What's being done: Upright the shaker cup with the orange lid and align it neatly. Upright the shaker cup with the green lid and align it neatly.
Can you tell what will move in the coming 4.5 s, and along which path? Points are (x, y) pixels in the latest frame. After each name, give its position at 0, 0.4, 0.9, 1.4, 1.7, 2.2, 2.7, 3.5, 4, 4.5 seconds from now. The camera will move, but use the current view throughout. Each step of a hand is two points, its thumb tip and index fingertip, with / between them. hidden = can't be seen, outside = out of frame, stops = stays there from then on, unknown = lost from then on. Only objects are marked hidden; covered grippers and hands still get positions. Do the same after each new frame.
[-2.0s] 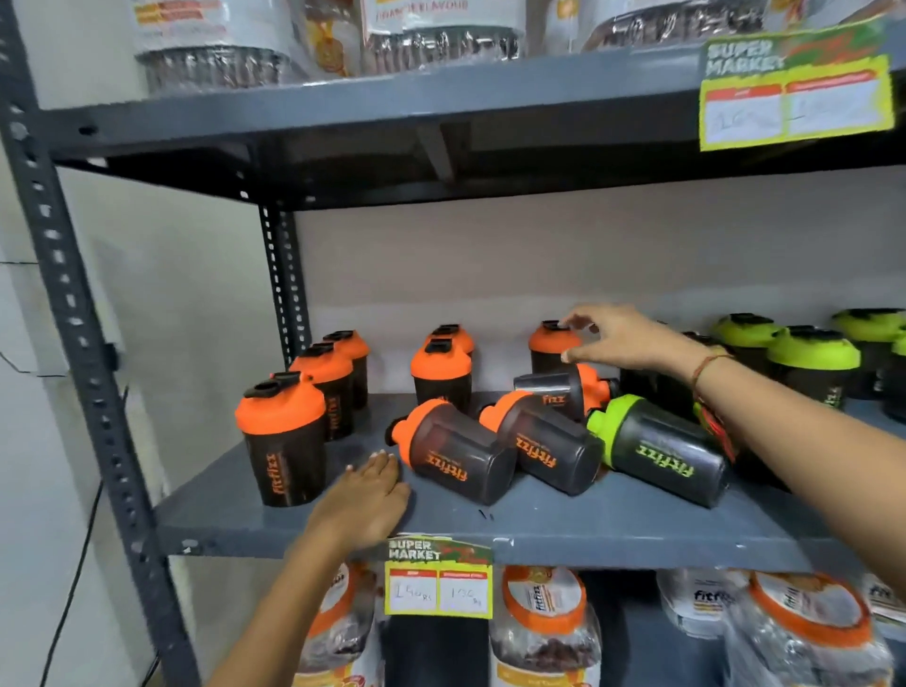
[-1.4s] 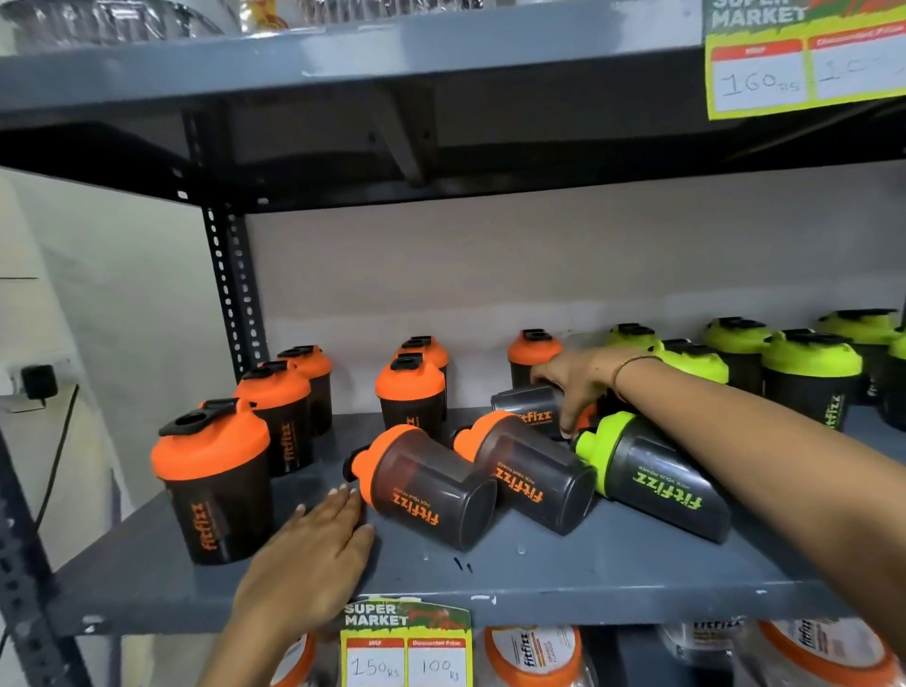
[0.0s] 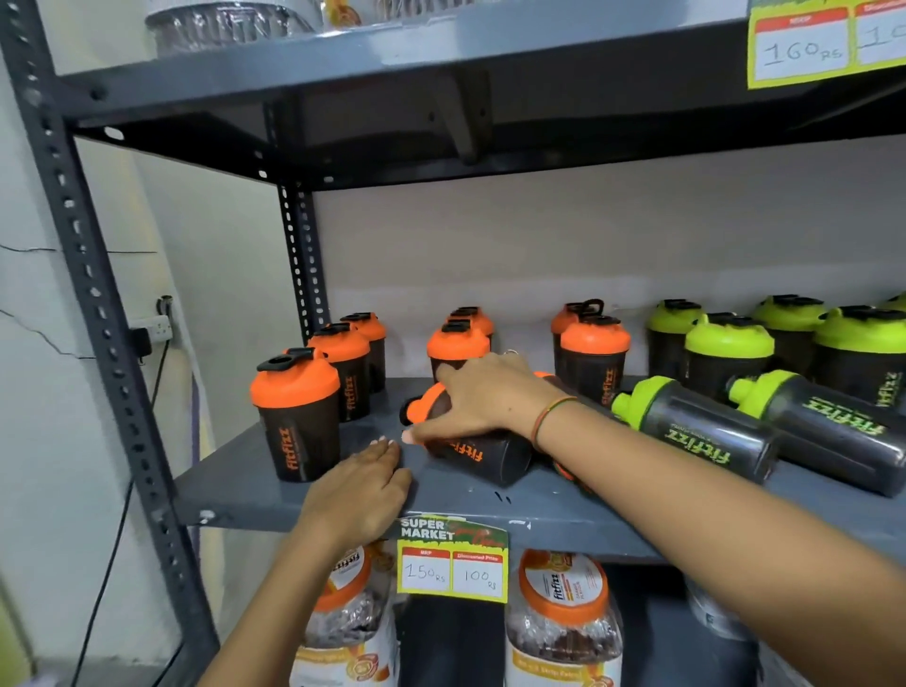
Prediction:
orange-lid shaker cup: (470, 439) (459, 407) (442, 419) stops
orange-lid shaker cup: (555, 390) (555, 390) (555, 390) (559, 433) (566, 405) (564, 424) stops
green-lid shaker cup: (698, 432) (698, 432) (698, 432) (698, 432) (698, 432) (698, 432) (699, 437) (703, 439) (839, 404) outside
left hand: (405, 463)/(397, 433) (398, 467)/(392, 436) (399, 466)/(392, 434) (398, 465)/(393, 433) (397, 466)/(392, 434) (398, 466)/(392, 436) (398, 467)/(391, 435) (388, 465)/(386, 436) (709, 477)/(691, 396) (747, 482)/(701, 441)
right hand: (405, 436)/(448, 393) (411, 402)/(448, 345) (413, 424)/(461, 350) (499, 434)/(535, 383) (518, 404)/(550, 348) (538, 430)/(586, 364) (628, 429)/(670, 372) (645, 458)/(666, 384) (749, 384)/(817, 314) outside

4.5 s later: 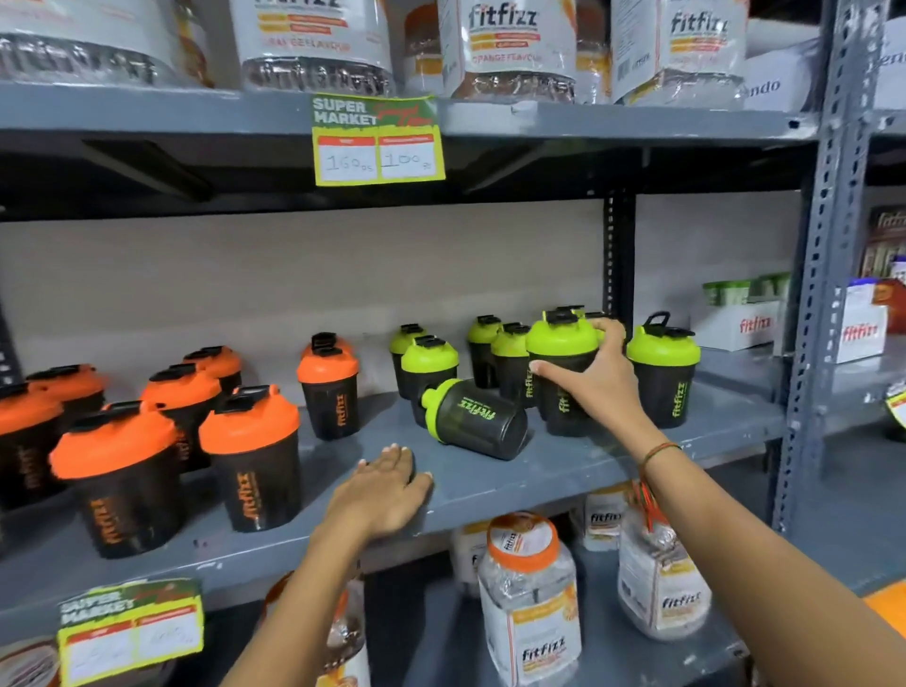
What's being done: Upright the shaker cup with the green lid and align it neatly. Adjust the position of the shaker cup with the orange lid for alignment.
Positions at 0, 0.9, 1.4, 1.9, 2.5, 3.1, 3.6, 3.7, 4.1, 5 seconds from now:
orange-lid shaker cup: (253, 459) (253, 459) (253, 459) (253, 459) (253, 459) (253, 459) (253, 459) (253, 459) (253, 459) (312, 443)
green-lid shaker cup: (566, 371) (581, 384) (581, 384) (581, 384) (578, 384) (564, 393) (559, 397) (559, 396) (542, 396) (542, 396)
green-lid shaker cup: (476, 418) (473, 419) (464, 393) (457, 413) (456, 412) (456, 414) (458, 415) (459, 414) (453, 402) (453, 402)
left hand: (425, 472)/(407, 444) (424, 473)/(406, 444) (425, 473)/(409, 442) (425, 473)/(407, 443) (489, 457)/(443, 420) (485, 468)/(452, 437) (489, 464)/(455, 437) (489, 464)/(449, 432) (277, 500)/(223, 465) (142, 520)/(127, 488)
right hand: (532, 363)/(585, 325) (437, 419)/(476, 392) (444, 396)/(452, 366) (440, 433)/(460, 386) (556, 406)/(612, 351) (551, 428)/(571, 390) (549, 433)/(565, 385) (549, 431)/(564, 380) (473, 403)/(512, 343) (279, 497)/(315, 426)

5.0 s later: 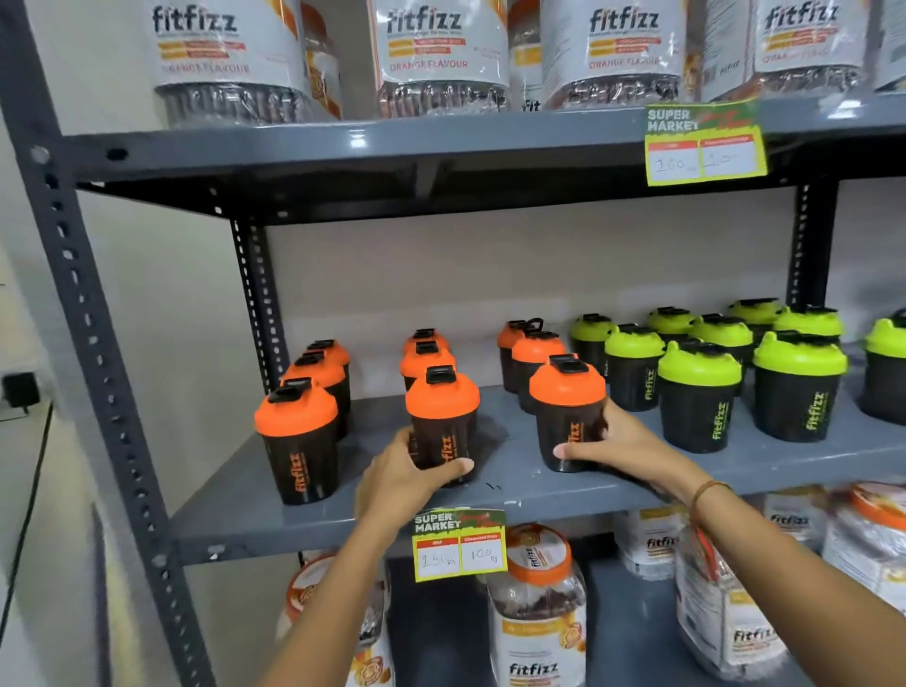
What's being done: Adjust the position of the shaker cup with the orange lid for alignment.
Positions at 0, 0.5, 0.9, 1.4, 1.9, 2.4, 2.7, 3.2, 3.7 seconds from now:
left hand: (474, 459)/(433, 436) (469, 462)/(423, 435) (402, 474)/(397, 437) (413, 470)/(412, 443) (414, 468)/(416, 438) (413, 468)/(416, 439) (386, 455)/(393, 434) (335, 481)/(300, 447) (330, 480)/(294, 450)
right hand: (554, 454)/(563, 398) (555, 458)/(561, 401) (609, 361)/(588, 360) (534, 342)/(538, 314) (530, 364)/(537, 323) (521, 338)/(536, 304) (545, 257)/(560, 227) (411, 474)/(459, 410) (404, 473)/(446, 428)

